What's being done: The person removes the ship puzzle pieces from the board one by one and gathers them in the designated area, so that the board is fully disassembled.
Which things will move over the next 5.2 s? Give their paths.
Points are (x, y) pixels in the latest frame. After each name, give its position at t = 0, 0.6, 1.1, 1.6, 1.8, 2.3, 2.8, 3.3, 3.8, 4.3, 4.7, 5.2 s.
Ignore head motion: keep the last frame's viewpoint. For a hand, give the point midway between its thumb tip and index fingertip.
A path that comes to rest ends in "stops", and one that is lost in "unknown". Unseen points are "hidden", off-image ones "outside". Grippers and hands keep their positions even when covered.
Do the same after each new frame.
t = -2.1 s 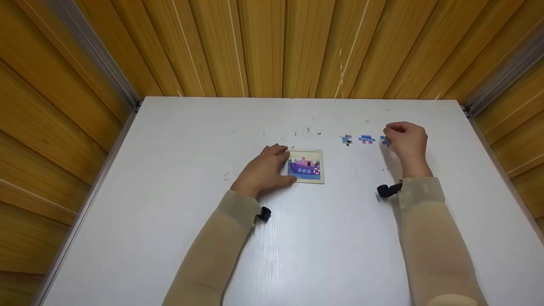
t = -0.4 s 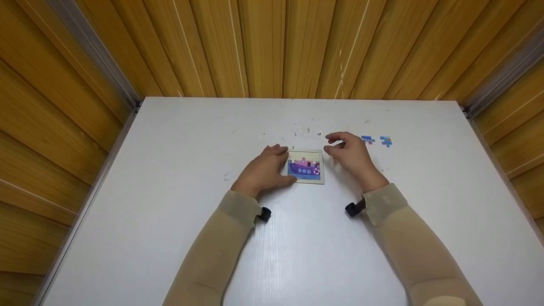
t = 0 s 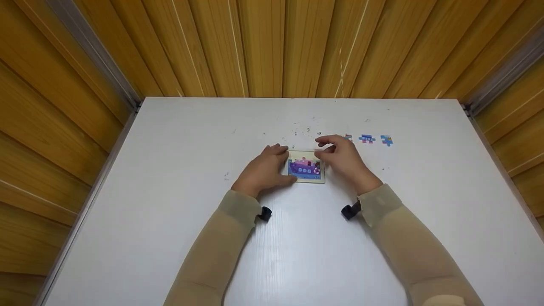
right hand: (320, 149) (303, 158) (303, 162) (302, 165) (303, 166) (303, 165) (303, 165) (304, 165) (304, 164) (303, 164) (303, 164) (307, 161)

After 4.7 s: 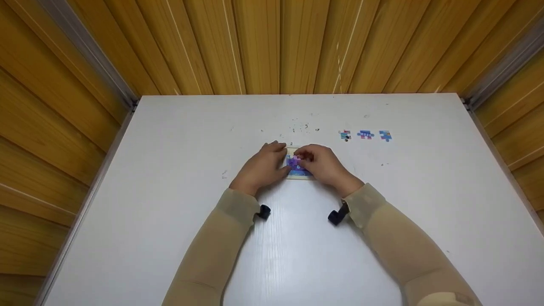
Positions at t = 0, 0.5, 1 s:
purple and blue ship bow puzzle piece: (293, 162) (297, 158) (310, 153)
right hand: (302, 161) (305, 158) (319, 153)

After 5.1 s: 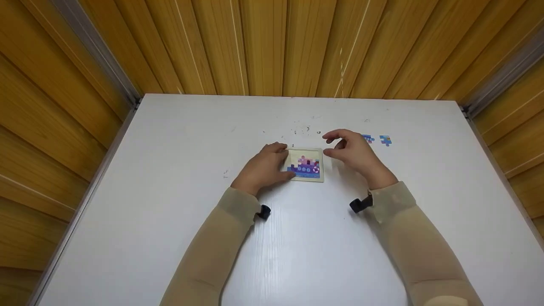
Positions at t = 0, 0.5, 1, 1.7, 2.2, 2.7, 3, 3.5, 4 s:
right hand: (329, 147) (314, 157) (307, 166) stops

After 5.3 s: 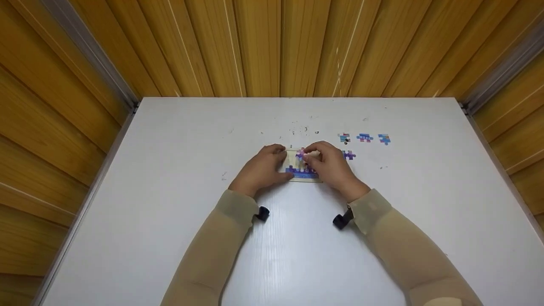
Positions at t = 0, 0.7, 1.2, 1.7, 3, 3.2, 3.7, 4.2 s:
pink and purple ship cabin puzzle piece: (301, 156) (305, 145) (316, 137) (338, 140) (364, 149) (364, 153) stops
right hand: (308, 158) (314, 149) (324, 141) (346, 144) (371, 154) (372, 155) stops

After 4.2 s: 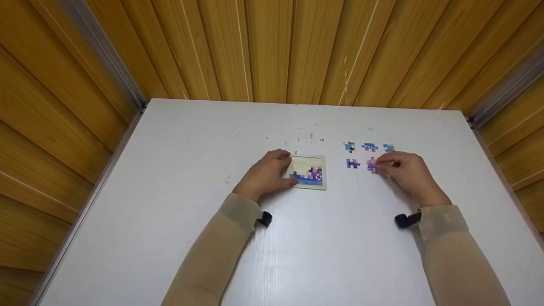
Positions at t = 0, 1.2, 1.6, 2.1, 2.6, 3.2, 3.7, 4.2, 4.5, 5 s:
right hand: (380, 167) (381, 168) (382, 170) (381, 168) (367, 162) (345, 156) (334, 161) (328, 166) (324, 171) (321, 176)

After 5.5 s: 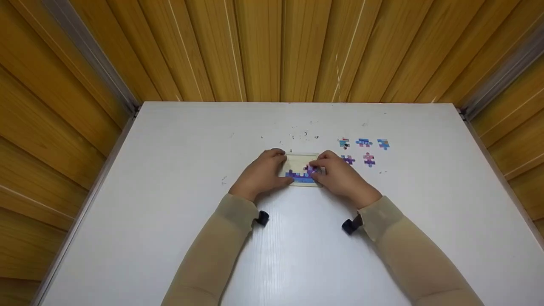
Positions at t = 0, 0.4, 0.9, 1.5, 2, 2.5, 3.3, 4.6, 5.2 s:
ship stern puzzle piece with life ring: (311, 169) (311, 169) (311, 169) (310, 169) (310, 169) (310, 169) (312, 168) (314, 163) (336, 160)
right hand: (314, 172) (314, 173) (314, 173) (314, 173) (315, 171) (315, 171) (317, 171) (323, 169) (347, 168)

